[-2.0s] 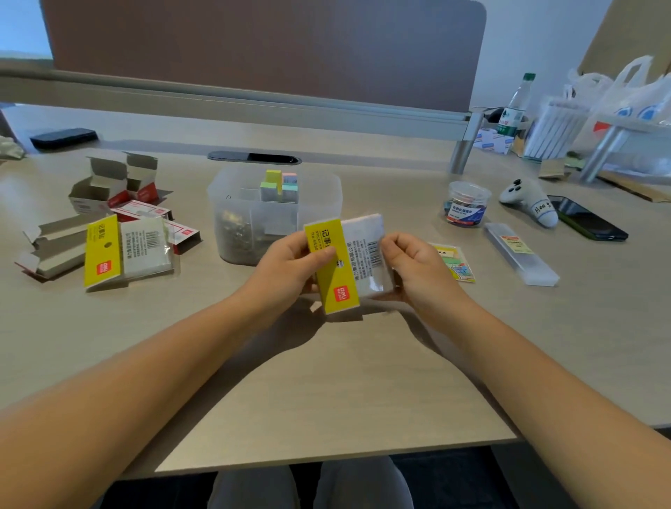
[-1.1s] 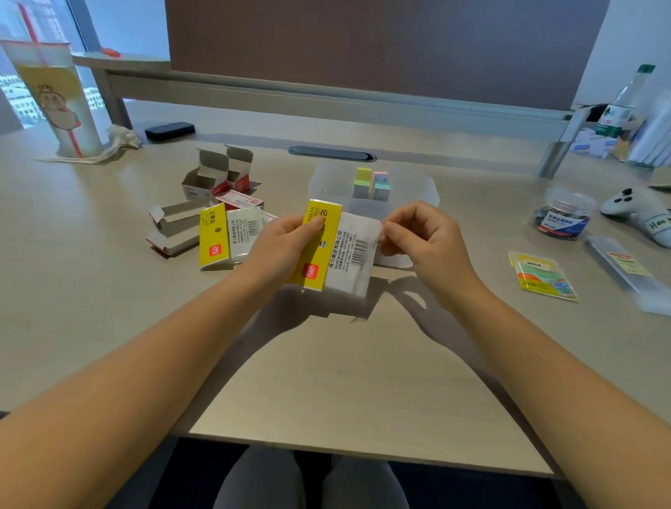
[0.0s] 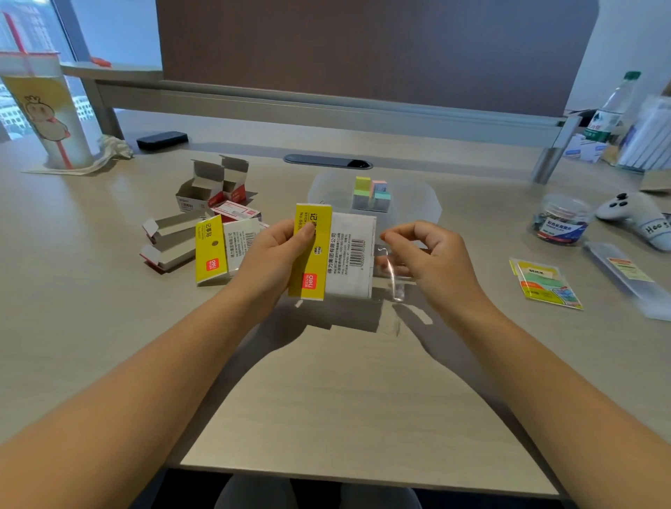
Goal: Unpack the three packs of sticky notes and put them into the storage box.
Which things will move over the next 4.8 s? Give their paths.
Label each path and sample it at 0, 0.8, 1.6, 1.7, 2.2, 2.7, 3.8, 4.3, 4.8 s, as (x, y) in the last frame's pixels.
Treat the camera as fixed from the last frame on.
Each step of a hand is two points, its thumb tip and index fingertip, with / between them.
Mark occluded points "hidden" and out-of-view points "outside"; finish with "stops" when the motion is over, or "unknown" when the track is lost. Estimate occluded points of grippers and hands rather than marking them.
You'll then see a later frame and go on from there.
large sticky note wrapper with yellow header: (334, 253) (341, 238) (301, 205) (300, 209) (299, 209) (298, 213) stops
pink and yellow sticky note pads: hidden hidden (382, 168) (382, 178) (380, 171) (378, 163) (383, 169) (382, 170) (373, 182)
left hand: (309, 218)/(329, 224) (315, 211)/(330, 205) (279, 179)/(290, 175) (279, 183)/(290, 179) (276, 184)/(288, 180) (276, 187)/(286, 182) stops
right hand: (382, 229)/(381, 236) (376, 205)/(376, 214) (400, 132)/(395, 146) (391, 141)/(389, 156) (388, 129)/(389, 138) (396, 117)/(395, 128) (393, 129)/(395, 137) (396, 135)/(396, 141) (378, 155)/(381, 155)

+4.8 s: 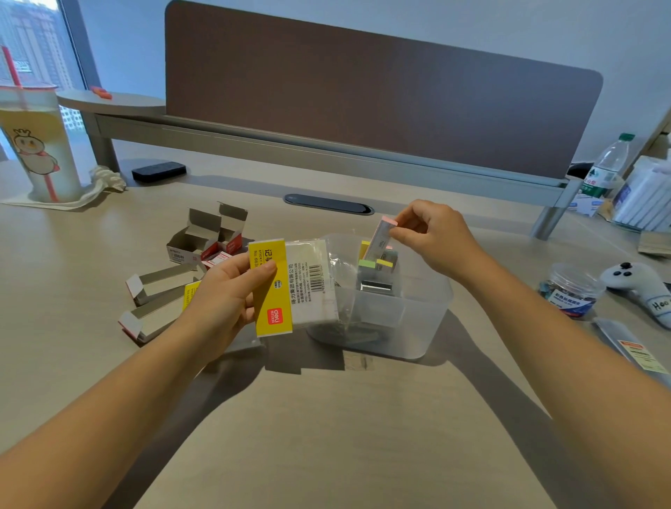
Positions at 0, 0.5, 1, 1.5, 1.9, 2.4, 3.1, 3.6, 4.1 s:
large sticky note wrapper with yellow header: (294, 284) (293, 284) (293, 285) (292, 284) (291, 285) (290, 284) (324, 264) (332, 259) (319, 250)
left hand: (271, 256)/(283, 251) (270, 256)/(284, 251) (270, 255)/(282, 251) (268, 255)/(280, 249) (268, 256)/(280, 251) (268, 256)/(280, 251) (299, 243)/(312, 242) (304, 234)/(312, 227) (290, 224)/(301, 216)
right hand: (386, 223)/(388, 221) (358, 258)/(361, 249) (375, 207)/(379, 221) (385, 198)/(386, 206) (374, 210)/(379, 206) (372, 216)/(376, 211) (370, 243)/(387, 241) (374, 250)/(401, 234) (365, 241)/(350, 246)

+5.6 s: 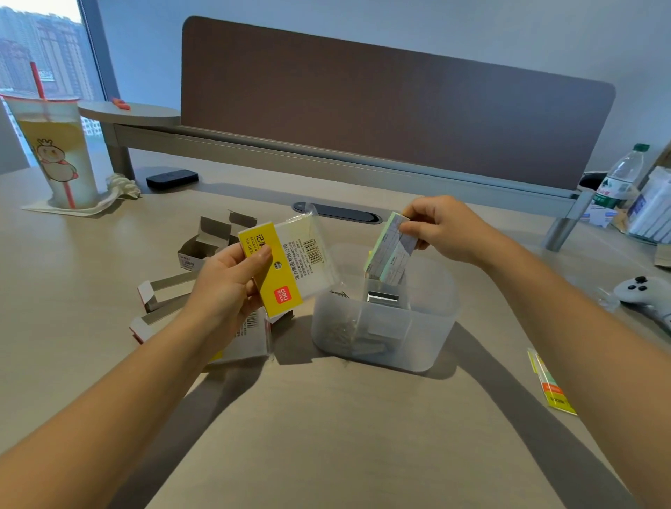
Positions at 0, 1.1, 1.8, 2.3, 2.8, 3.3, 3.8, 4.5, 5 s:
large sticky note wrapper with yellow header: (287, 263) (293, 269) (253, 373) (238, 330) (250, 316) stops
green sticky note pads: (390, 250) (390, 270) (398, 278) stops
small index tab wrapper with yellow header: (551, 385) (551, 385) (551, 385) (551, 385) (551, 385) (551, 381) (524, 405) (527, 408) (441, 376)
left hand: (264, 240)/(276, 236) (269, 246)/(282, 243) (231, 355)/(205, 313) (273, 381)/(270, 331) (372, 426)/(356, 348) (505, 487)/(481, 403) (500, 482)/(477, 402) (474, 423)/(466, 378) (422, 364)/(424, 381)
right hand: (396, 219)/(396, 225) (396, 268)/(388, 262) (365, 449)/(356, 388) (363, 445)/(355, 386) (441, 432)/(434, 389) (541, 403)/(551, 382) (533, 432)/(530, 389) (533, 399)/(545, 367) (464, 393)/(469, 387)

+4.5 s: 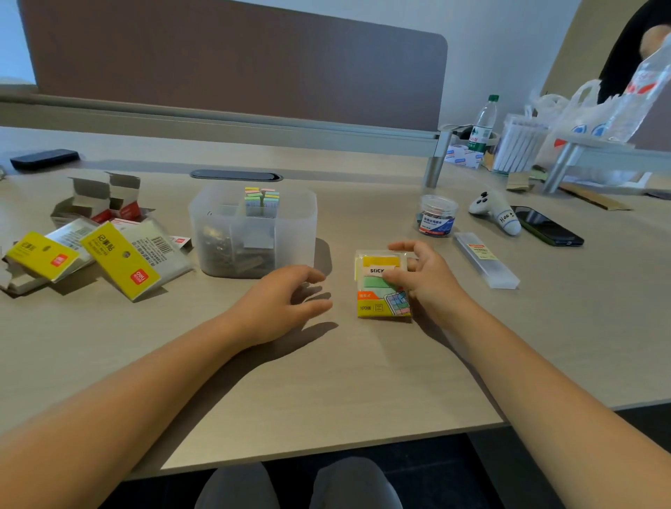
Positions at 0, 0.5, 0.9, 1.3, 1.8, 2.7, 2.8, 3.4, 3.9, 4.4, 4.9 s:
small index tab wrapper with yellow header: (382, 284) (301, 266) (270, 272) (260, 279) (249, 284) (242, 273) (235, 272) (235, 265) (217, 249) (211, 248) (210, 250)
multicolored index tab card: hidden hidden hidden hidden hidden hidden hidden hidden (277, 241) (305, 226) (332, 199)
left hand: (332, 296)/(331, 269) (283, 256)/(282, 265) (256, 258)/(258, 252) (257, 276)/(256, 244) (252, 258)/(251, 253) (237, 246)/(237, 237) (231, 241)/(230, 235) (222, 241)/(222, 231) (204, 227)/(203, 218) (197, 223)/(197, 217) (194, 227)/(197, 221)
right hand: (378, 272)/(384, 247) (321, 274)/(321, 266) (297, 276)/(287, 256) (295, 270)/(283, 241) (276, 258)/(274, 262) (277, 264)/(282, 259) (284, 261)/(285, 256) (264, 255)/(258, 259) (283, 230)/(278, 236) (321, 217)/(317, 217) (336, 194)/(346, 162)

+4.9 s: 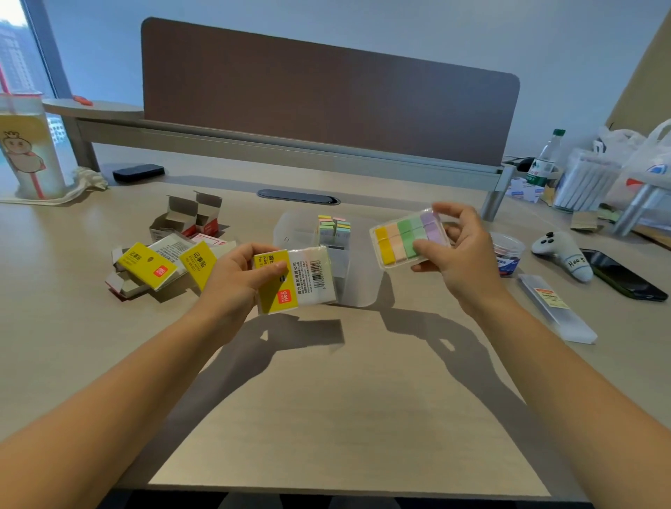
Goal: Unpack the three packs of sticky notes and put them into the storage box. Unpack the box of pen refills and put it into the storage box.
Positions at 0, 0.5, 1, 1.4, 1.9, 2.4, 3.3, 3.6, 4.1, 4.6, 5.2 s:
small index tab wrapper with yellow header: (295, 278) (295, 282) (293, 284) (292, 286) (245, 294) (234, 309) (197, 288) stops
multicolored index tab card: (409, 238) (381, 227) (376, 231) (362, 261) stops
translucent pen refill case: (557, 307) (557, 307) (557, 307) (557, 307) (557, 307) (557, 307) (557, 307) (557, 307) (554, 306) (482, 315) (399, 313)
left hand: (281, 254)/(285, 250) (281, 257)/(282, 252) (279, 260)/(281, 255) (277, 264)/(280, 258) (233, 274)/(230, 267) (247, 334)/(238, 301) (351, 344)/(350, 309) (438, 352)/(429, 327) (467, 336)/(455, 311) (444, 283)/(444, 287) (363, 288)/(370, 293)
right hand: (415, 234)/(428, 205) (382, 217)/(386, 186) (374, 219)/(372, 193) (361, 238)/(355, 219) (351, 315)/(352, 279) (300, 334)/(299, 306) (375, 342)/(370, 317) (476, 324)/(474, 306) (548, 314)/(568, 305) (488, 340)/(494, 305) (409, 325)/(418, 307)

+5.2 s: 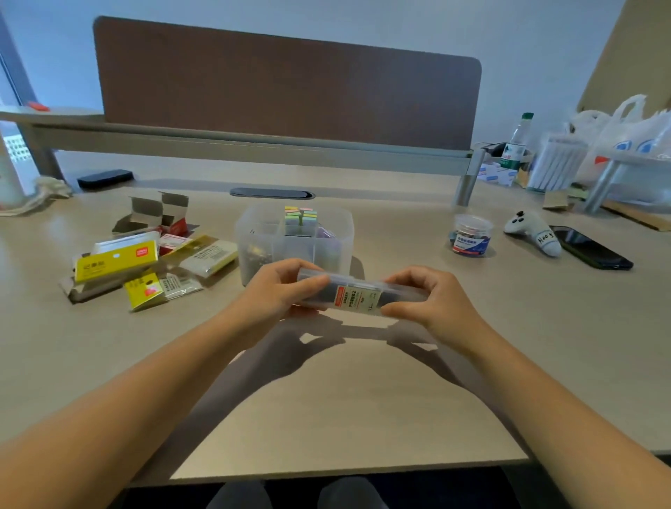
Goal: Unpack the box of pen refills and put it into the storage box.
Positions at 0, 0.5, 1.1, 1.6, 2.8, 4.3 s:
translucent pen refill case: (362, 294) (362, 276) (393, 304) (349, 303) (330, 293) (335, 297)
left hand: (326, 272)/(332, 277) (335, 281)/(338, 282) (319, 269)/(328, 276) (322, 270)/(322, 269) (322, 279)/(308, 264) (317, 300)/(314, 272)
right hand: (375, 306)/(380, 287) (390, 246)/(384, 256) (368, 276)/(354, 272) (336, 308)/(341, 276) (340, 298)/(337, 294) (355, 281)/(355, 290)

